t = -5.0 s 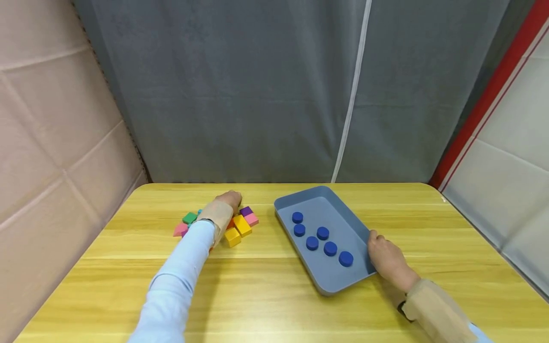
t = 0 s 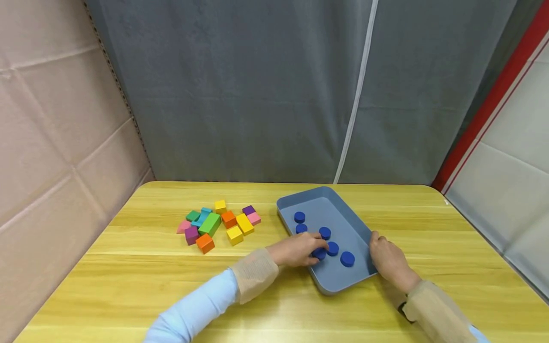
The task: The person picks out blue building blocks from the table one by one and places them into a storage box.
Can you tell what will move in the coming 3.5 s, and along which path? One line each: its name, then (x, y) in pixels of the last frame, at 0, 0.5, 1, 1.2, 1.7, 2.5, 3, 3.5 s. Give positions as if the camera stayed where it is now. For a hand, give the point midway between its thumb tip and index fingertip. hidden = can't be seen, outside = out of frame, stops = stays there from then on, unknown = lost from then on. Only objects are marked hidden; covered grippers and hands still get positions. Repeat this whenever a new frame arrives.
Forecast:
blue cylindrical block: (319, 253) (325, 260) (329, 266) (328, 267) stops
left hand: (325, 259) (329, 265) (333, 271) (332, 272) (329, 272) (330, 271) (324, 261) unknown

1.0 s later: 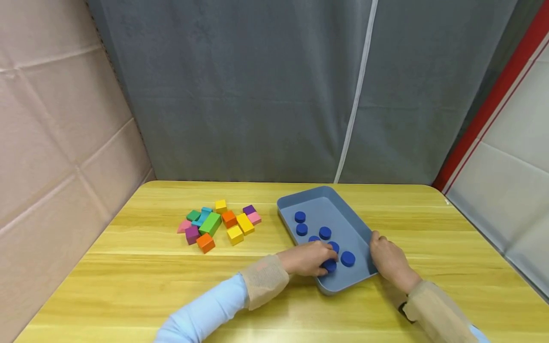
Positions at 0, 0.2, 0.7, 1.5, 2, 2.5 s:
left hand: (334, 271) (332, 272) (329, 272) (330, 271) (325, 261) unknown

